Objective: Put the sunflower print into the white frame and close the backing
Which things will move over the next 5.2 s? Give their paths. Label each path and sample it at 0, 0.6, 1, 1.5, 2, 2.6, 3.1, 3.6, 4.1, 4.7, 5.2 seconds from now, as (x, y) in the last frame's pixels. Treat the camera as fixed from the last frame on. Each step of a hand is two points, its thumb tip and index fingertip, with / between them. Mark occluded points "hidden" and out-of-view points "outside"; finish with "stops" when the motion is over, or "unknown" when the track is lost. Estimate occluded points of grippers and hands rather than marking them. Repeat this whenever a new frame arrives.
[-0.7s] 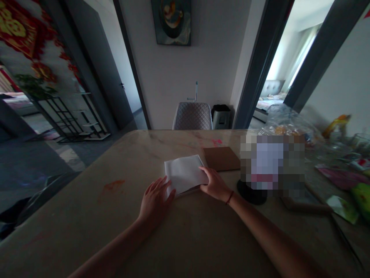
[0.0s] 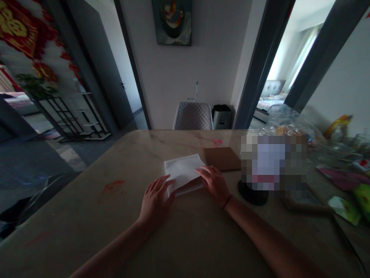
sunflower print: (184, 171) (182, 170) (182, 168) (182, 164) (184, 160) (175, 164) (174, 170) (181, 175) (167, 162) (166, 167) (186, 173)
left hand: (173, 191)/(174, 181) (167, 175)/(171, 190) (171, 181)/(171, 186) (169, 181)/(171, 183) (165, 180)/(162, 178) (170, 193)/(182, 177) (161, 191)/(174, 175) (162, 187)/(170, 172) (159, 179)/(159, 172) (165, 183)/(156, 170) (173, 186)/(171, 183)
right hand: (202, 177)/(195, 170) (200, 180)/(191, 175) (201, 180)/(191, 172) (211, 169)/(205, 163) (205, 171)/(205, 170) (198, 176)/(200, 175) (201, 175)/(198, 175) (210, 169)/(199, 172) (201, 174)/(197, 173) (194, 179)/(195, 178) (209, 168)/(207, 166)

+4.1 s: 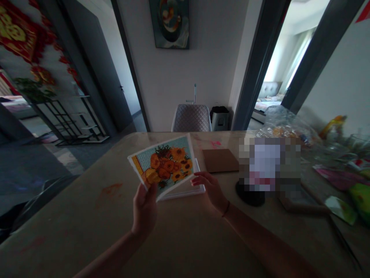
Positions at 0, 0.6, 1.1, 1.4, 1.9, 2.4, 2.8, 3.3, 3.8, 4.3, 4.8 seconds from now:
sunflower print: (165, 164) (163, 170) (184, 176) (191, 178) (187, 172) (184, 178) (184, 180) (185, 179) (186, 175) (183, 176) (182, 177)
left hand: (157, 182)/(157, 176) (163, 186)/(154, 173) (171, 189)/(169, 186) (173, 191)/(172, 192) (170, 189)/(168, 191) (167, 190)/(166, 189) (167, 191)/(167, 190) (168, 191)/(166, 186) (170, 190)/(163, 179) (166, 193)/(164, 181) (164, 194)/(165, 181)
right hand: (199, 177)/(195, 176) (192, 181)/(193, 180) (207, 170)/(205, 169) (212, 167)/(208, 170) (203, 173)/(203, 174) (202, 174)/(203, 176) (202, 176)/(202, 176) (203, 175)/(202, 176) (204, 171)/(204, 172) (198, 170)/(198, 172) (197, 172)/(196, 173)

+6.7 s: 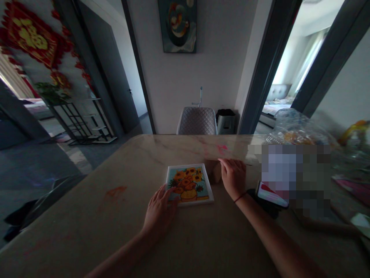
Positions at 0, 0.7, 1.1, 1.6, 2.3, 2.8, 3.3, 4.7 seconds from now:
brown backing board with stand: (225, 163) (204, 156) (192, 174) (188, 188) (197, 173) (203, 170) (195, 180) (194, 184)
left hand: (175, 198)/(174, 189) (173, 194)/(173, 187) (171, 190)/(174, 190) (166, 190)/(169, 194) (169, 190)/(170, 188) (176, 201)/(174, 187) (183, 205)/(172, 183) (186, 207)/(179, 188)
right hand: (223, 165)/(218, 161) (223, 157)/(217, 148) (213, 163)/(214, 160) (196, 186)/(193, 170) (204, 170)/(206, 165) (206, 165)/(207, 168) (200, 178)/(203, 179) (198, 183)/(200, 180)

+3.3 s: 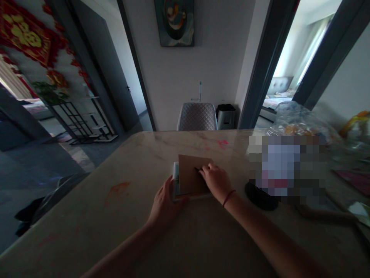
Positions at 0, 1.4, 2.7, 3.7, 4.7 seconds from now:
left hand: (185, 198)/(173, 178) (188, 200)/(180, 182) (178, 193)/(180, 183) (181, 196)/(186, 186) (188, 204)/(199, 194)
right hand: (201, 172)/(204, 173) (198, 177)/(201, 174) (199, 177)/(201, 176) (199, 177)/(201, 176) (205, 185)/(202, 175)

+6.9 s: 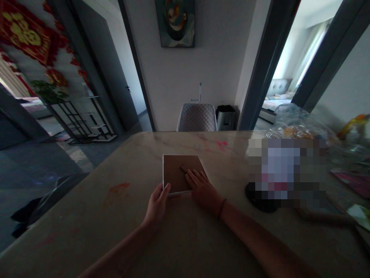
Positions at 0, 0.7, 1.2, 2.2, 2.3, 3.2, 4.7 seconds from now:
white picture frame: (184, 175) (196, 169) (195, 170) (195, 170) (195, 170) (196, 169) (186, 168)
brown backing board with stand: (184, 173) (196, 168) (195, 169) (195, 169) (195, 169) (196, 167) hidden
left hand: (172, 182)/(175, 184) (182, 195)/(183, 179) (179, 193)/(178, 174) (183, 199)/(177, 210) (183, 198)/(176, 211) (181, 194)/(181, 181) (171, 184)/(164, 171)
right hand: (191, 191)/(184, 176) (195, 186)/(195, 172) (197, 183)/(195, 170) (196, 186)/(196, 180) (196, 185)/(197, 185) (219, 163)/(218, 159) (195, 182)/(200, 168)

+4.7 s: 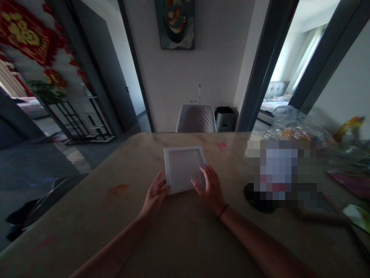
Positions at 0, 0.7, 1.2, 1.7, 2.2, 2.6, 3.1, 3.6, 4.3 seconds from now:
sunflower print: (186, 169) (191, 176) (190, 175) (190, 175) (191, 169) (192, 169) (192, 169) (192, 169) (197, 169)
white picture frame: (186, 169) (191, 176) (190, 175) (190, 175) (191, 170) (192, 170) (192, 170) (192, 170) (197, 170)
left hand: (170, 185)/(163, 172) (179, 191)/(174, 178) (156, 179)/(162, 201) (167, 183)/(164, 179) (174, 191)/(174, 181) (177, 193)/(176, 181) (175, 192)/(175, 185) unknown
right hand: (194, 182)/(200, 169) (211, 176)/(211, 167) (215, 166)/(216, 187) (214, 166)/(213, 183) (206, 175)/(209, 168) (213, 175)/(216, 167) (211, 178)/(211, 173) (221, 170)/(222, 189) (219, 172)/(215, 171)

